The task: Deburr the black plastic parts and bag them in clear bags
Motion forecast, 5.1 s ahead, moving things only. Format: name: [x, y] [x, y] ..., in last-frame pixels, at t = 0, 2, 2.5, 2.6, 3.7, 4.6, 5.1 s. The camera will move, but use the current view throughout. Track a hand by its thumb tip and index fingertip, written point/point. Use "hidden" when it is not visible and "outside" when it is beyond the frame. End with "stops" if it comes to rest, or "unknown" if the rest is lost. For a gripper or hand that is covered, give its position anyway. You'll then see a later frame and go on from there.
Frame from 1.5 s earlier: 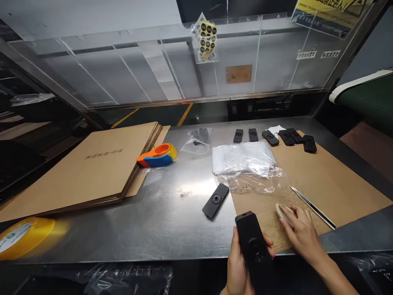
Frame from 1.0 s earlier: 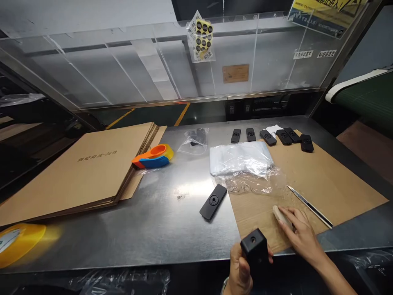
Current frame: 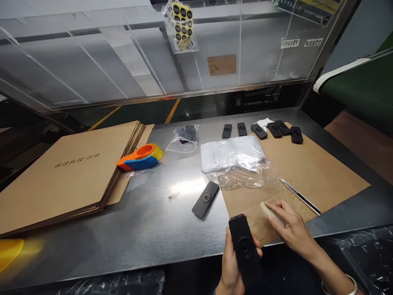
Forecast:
black plastic shell: [245, 250] [227, 237] [226, 239] [226, 239] [212, 246] [220, 243] [223, 246]
slim utility knife: [300, 197] hidden [253, 282] [253, 282] [245, 276] [259, 254] [270, 271]
left hand: [231, 227]/[252, 225] [208, 225]/[213, 209] [206, 231]/[208, 211] [206, 231]/[208, 211] [187, 253]/[187, 228] [201, 236]/[205, 219] [205, 232]/[210, 215]

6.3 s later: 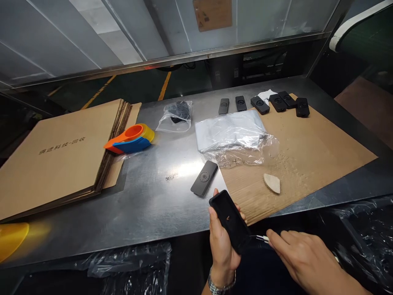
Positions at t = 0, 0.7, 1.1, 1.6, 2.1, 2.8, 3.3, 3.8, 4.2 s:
black plastic shell: [230, 221] [245, 220] [260, 227] [276, 242] [284, 256] [275, 239] [256, 215] [245, 206] [246, 193]
slim utility knife: [266, 239] [286, 189] [300, 182] stops
left hand: [212, 207]/[214, 193] [231, 200]/[248, 206] [246, 204]/[263, 214] [254, 210]/[274, 225] [258, 217]/[285, 247] [250, 214]/[271, 227] [237, 205]/[258, 215] [230, 202]/[253, 208] [240, 186]/[247, 186]
right hand: [281, 240]/[269, 238] [284, 195]/[282, 199] [268, 220]/[264, 218] [260, 231]/[261, 235] [265, 208]/[261, 214] [264, 209]/[260, 214] [270, 248]/[255, 211] [262, 234]/[246, 211] [265, 181]/[257, 176]

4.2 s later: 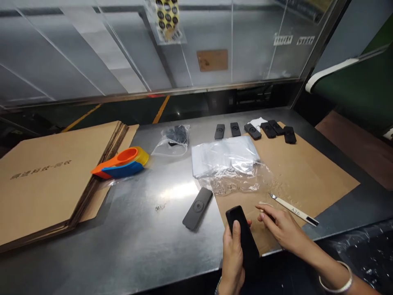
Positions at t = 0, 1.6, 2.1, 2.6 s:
black plastic shell: [243, 239] [249, 202] stops
small clear plastic bag: hidden [246, 167] [251, 178] [250, 182]
right hand: [260, 211]/[253, 205] [246, 168]/[244, 176] [258, 179]/[258, 185] [257, 183]/[252, 185]

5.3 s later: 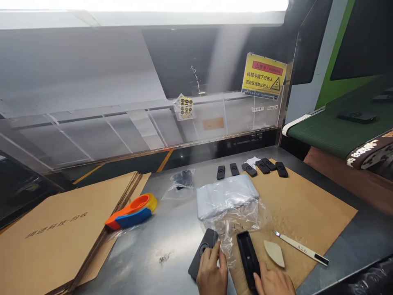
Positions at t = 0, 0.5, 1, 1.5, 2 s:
black plastic shell: [249, 260] outside [271, 294] [268, 294] [263, 275]
small clear plastic bag: [228, 250] [248, 255] [247, 259] [245, 256] [243, 254]
left hand: [219, 251]/[221, 243] [238, 257]/[240, 256] [241, 281]/[244, 275] [241, 268]/[244, 271] [241, 274]/[245, 269]
right hand: [261, 275]/[259, 273] outside outside outside [273, 279]/outside

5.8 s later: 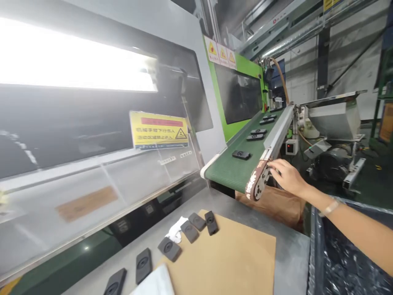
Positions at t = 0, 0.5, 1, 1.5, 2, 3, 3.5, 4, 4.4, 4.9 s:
black plastic shell: [241, 154] [229, 166] outside hidden hidden hidden hidden hidden hidden hidden
right hand: [271, 169]/[268, 166] [225, 168]/[226, 166] outside outside unknown

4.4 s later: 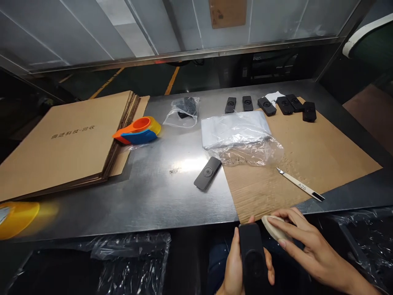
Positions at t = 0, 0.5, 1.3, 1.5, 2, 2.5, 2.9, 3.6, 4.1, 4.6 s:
black plastic shell: [253, 258] [250, 257] [255, 256] [257, 256] [244, 236] [236, 228] [245, 226] [248, 232] [251, 239] [238, 231]
beige wedge-shaped buffing pad: [275, 229] [273, 230] [263, 239] [270, 236] [250, 222] [267, 203] [266, 184] stops
slim utility knife: [301, 185] [301, 185] [301, 185] [301, 185] [301, 185] [301, 185] [301, 185] [301, 185] [301, 185] [289, 183]
right hand: [283, 240]/[268, 219] [286, 244]/[266, 225] [280, 253]/[253, 239] [280, 250]/[256, 241] [259, 236]/[246, 213] [268, 210]/[261, 193] [258, 222]/[251, 202] [258, 235]/[257, 235] [269, 206]/[269, 215] [289, 182]/[288, 186]

